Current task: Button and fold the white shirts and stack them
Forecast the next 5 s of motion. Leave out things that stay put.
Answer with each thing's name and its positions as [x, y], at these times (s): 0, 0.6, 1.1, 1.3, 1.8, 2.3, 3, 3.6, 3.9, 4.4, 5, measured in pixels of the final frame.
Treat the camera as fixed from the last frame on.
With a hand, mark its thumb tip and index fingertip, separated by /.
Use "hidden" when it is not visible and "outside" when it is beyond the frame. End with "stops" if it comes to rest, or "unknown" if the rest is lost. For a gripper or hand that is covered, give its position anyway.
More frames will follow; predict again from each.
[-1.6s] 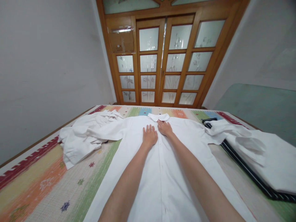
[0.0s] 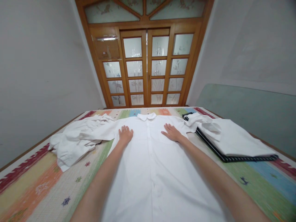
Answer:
left hand: [131, 130]/[127, 127] [129, 139]/[127, 133] [130, 137]/[129, 137] [139, 134]/[141, 134] [144, 138]/[148, 137] [142, 138]/[148, 137] [147, 139]/[151, 138] [148, 138]/[149, 139] [148, 139]/[149, 139] [149, 138]/[147, 136] [148, 138]/[147, 137]
right hand: [161, 132]/[164, 126] [172, 142]/[169, 134] [166, 135]/[167, 134] [151, 133]/[154, 135] [148, 139]/[151, 138] [148, 137]/[151, 137] [152, 137]/[151, 138] stops

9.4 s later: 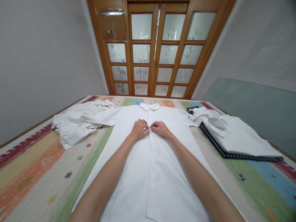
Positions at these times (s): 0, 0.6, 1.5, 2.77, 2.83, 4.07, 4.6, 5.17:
left hand: [148, 130]/[148, 131] [149, 129]/[149, 132] [143, 126]/[144, 123] [131, 138]/[131, 130] [133, 142]/[133, 134] [111, 146]/[106, 140] [130, 147]/[130, 137] [123, 142]/[115, 128]
right hand: [152, 129]/[150, 129] [152, 128]/[150, 128] [150, 131]/[148, 129] [170, 209]/[166, 213] [163, 187]/[163, 193] [150, 144]/[152, 146] [153, 141]/[153, 146] [153, 141]/[153, 146]

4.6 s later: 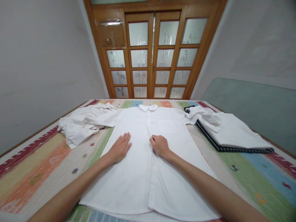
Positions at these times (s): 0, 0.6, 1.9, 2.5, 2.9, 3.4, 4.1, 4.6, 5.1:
left hand: [131, 144]/[131, 136] [124, 140]/[116, 128] [118, 138]/[117, 137] [116, 128]/[119, 131] [119, 130]/[123, 132] [119, 132]/[123, 132] [120, 132]/[120, 135] [122, 137]/[120, 134] unknown

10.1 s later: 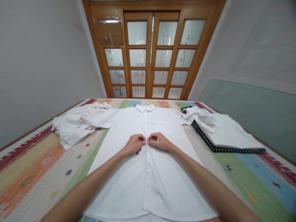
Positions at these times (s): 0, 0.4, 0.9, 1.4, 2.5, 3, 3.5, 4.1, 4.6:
left hand: [145, 143]/[146, 143] [145, 143]/[146, 143] [147, 141]/[146, 145] [145, 143]/[146, 145] [147, 142]/[141, 139] [145, 143]/[148, 144] [146, 142]/[145, 147] [146, 143]/[146, 146] [145, 142]/[146, 144]

